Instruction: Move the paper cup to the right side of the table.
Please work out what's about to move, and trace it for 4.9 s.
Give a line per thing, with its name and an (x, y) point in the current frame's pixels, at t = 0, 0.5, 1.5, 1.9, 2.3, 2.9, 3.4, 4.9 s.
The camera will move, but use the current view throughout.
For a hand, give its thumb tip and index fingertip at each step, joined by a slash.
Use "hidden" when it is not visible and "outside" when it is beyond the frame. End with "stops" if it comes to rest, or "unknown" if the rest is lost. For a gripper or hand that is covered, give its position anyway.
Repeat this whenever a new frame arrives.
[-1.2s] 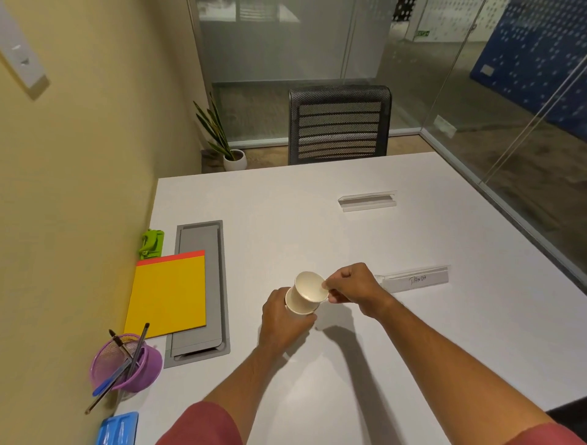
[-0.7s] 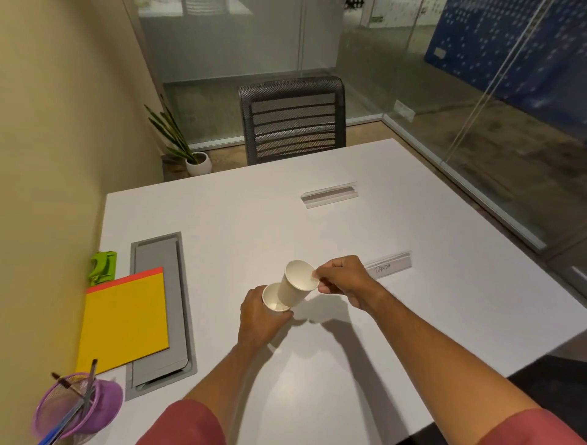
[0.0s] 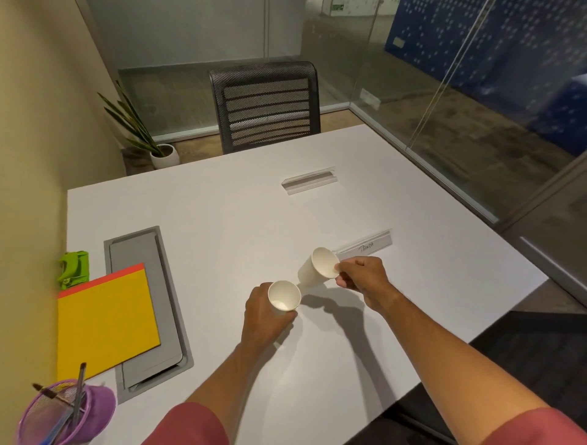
white paper cup: (319, 266) (392, 256) (407, 232) stops
white paper cup: (283, 298) (330, 288) (348, 273) (344, 272) (336, 271) (313, 260) (265, 264) (265, 190)
left hand: (296, 313)/(281, 291) (346, 303)/(329, 278) (361, 285)/(344, 264) (357, 285)/(341, 264) (350, 283)/(333, 264) (330, 273)/(306, 252) (276, 278)/(261, 257) (243, 228)/(213, 208)
right hand: (339, 270)/(338, 271) (415, 261)/(415, 259) (420, 228)/(422, 230) (421, 229)/(423, 232) (416, 238)/(418, 240) (336, 260)/(327, 253) (267, 287)/(267, 256) (256, 198)/(271, 186)

